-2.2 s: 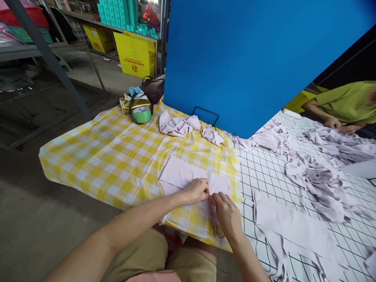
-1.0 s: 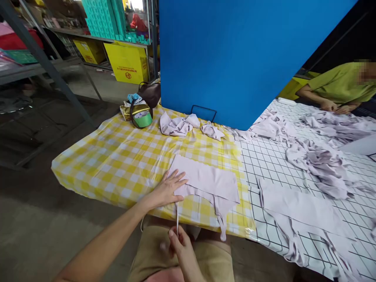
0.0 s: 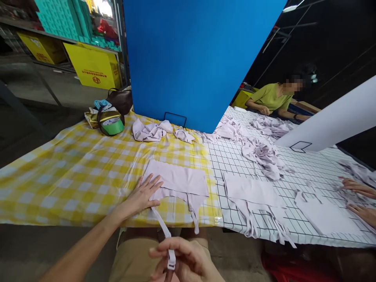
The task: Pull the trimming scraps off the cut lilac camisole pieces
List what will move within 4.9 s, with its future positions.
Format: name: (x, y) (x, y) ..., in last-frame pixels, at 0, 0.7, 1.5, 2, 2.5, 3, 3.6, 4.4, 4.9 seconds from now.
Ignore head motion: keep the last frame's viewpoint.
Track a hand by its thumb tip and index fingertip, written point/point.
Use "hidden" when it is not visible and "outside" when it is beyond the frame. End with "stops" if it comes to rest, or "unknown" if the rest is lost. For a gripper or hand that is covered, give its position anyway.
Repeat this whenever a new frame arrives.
left hand: (158, 200)/(163, 184) (164, 208)/(163, 217) (160, 194)/(156, 201) (160, 183)/(161, 186) (164, 181)/(164, 182) (165, 181)/(163, 183) (163, 182)/(164, 184) (151, 165)/(147, 166) (152, 165)/(151, 164)
right hand: (175, 259)/(158, 248) (167, 210)/(165, 226) (165, 199)/(160, 203) (168, 180)/(170, 184) (165, 178)/(165, 181) (165, 176)/(164, 180) (167, 183)/(165, 184) (201, 175)/(203, 177) (202, 173)/(206, 178)

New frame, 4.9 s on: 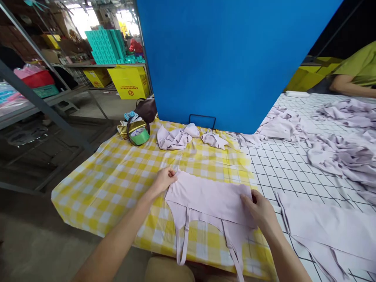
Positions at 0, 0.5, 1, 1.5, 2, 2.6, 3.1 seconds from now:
lilac camisole: (210, 201) (213, 199) (215, 202) (216, 202) (216, 155) (207, 212) (214, 220)
left hand: (177, 178)/(176, 177) (182, 178)/(182, 177) (180, 173)/(181, 175) (182, 175)/(183, 180) (162, 156)/(165, 157) (159, 220)/(162, 224) (163, 219)/(166, 221)
right hand: (242, 194)/(249, 202) (249, 193)/(249, 201) (254, 198)/(252, 202) (254, 198)/(258, 208) (278, 178)/(271, 176) (258, 238)/(248, 234) (283, 248)/(271, 243)

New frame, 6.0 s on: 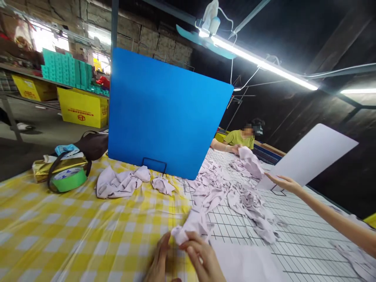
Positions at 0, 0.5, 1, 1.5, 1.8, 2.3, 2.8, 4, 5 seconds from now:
crumpled lilac camisole: (193, 225) (168, 244) (187, 232) (184, 213) (185, 214) (184, 215) (165, 250) stops
lilac camisole: hidden hidden hidden hidden hidden (228, 204) (204, 216) outside outside
right hand: (188, 248)/(178, 253) (201, 219)/(189, 205) (200, 204)/(196, 205) (197, 197)/(190, 192) (191, 187)/(193, 184) (241, 204)/(237, 203) (241, 185)/(243, 185) unknown

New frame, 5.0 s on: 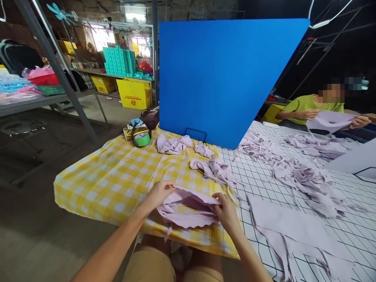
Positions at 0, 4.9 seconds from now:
lilac camisole: (188, 209) (210, 219)
left hand: (174, 190)/(177, 190) (159, 189)/(153, 195)

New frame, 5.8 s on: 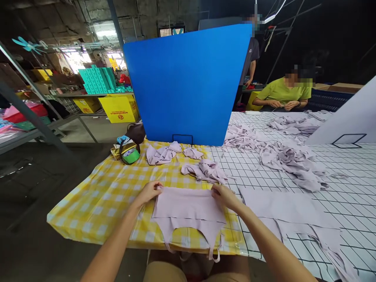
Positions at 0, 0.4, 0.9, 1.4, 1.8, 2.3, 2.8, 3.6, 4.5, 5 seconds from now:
left hand: (162, 191)/(163, 189) (160, 190)/(161, 179) (206, 225)/(210, 206) (206, 225)/(209, 206) unknown
right hand: (215, 194)/(213, 194) (219, 220)/(215, 216) (231, 281)/outside outside (208, 262)/(211, 251) outside unknown

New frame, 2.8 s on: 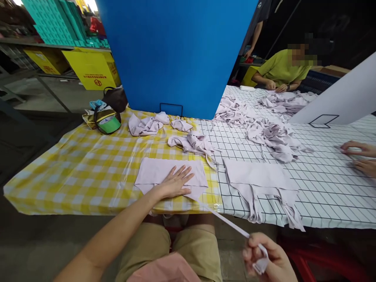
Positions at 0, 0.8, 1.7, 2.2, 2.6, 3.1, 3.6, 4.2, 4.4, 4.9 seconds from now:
left hand: (190, 192)/(195, 175) (201, 195)/(202, 197) (185, 187)/(186, 188) (185, 182)/(185, 183) (187, 181)/(186, 182) (187, 181)/(186, 182) (187, 182)/(186, 182) (163, 179)/(170, 169) (148, 181)/(156, 169) (151, 193)/(157, 179)

